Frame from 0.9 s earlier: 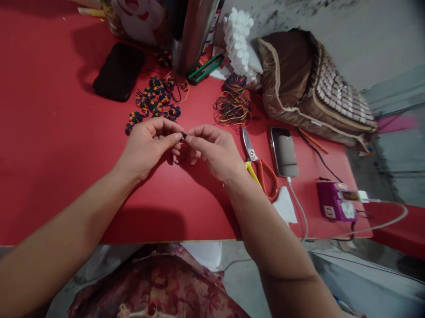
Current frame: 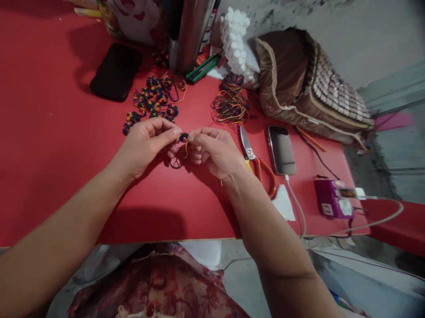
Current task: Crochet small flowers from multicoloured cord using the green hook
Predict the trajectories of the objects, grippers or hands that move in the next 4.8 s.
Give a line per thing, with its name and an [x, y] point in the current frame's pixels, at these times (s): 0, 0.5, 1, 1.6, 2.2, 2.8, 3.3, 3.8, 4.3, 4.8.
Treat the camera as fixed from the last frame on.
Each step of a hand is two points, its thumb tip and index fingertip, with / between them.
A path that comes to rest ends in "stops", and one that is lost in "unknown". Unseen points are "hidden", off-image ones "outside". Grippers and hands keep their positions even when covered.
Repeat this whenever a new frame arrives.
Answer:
left hand: [183, 134]/[180, 135] [186, 137]/[178, 138] [194, 146]/[179, 145] [193, 131]/[181, 142] [189, 135]/[179, 143] [193, 136]/[180, 143] [191, 139]/[178, 143] [185, 139]/[178, 130] [189, 146]/[182, 139] [190, 144]/[183, 139]
right hand: [185, 140]/[192, 144] [179, 141]/[185, 143] [182, 143]/[188, 142] [182, 143]/[188, 145] [182, 142]/[188, 145] [184, 145]/[189, 147] [180, 141]/[188, 144] [192, 134]/[191, 130] [189, 134]/[194, 139] [182, 133]/[192, 137]

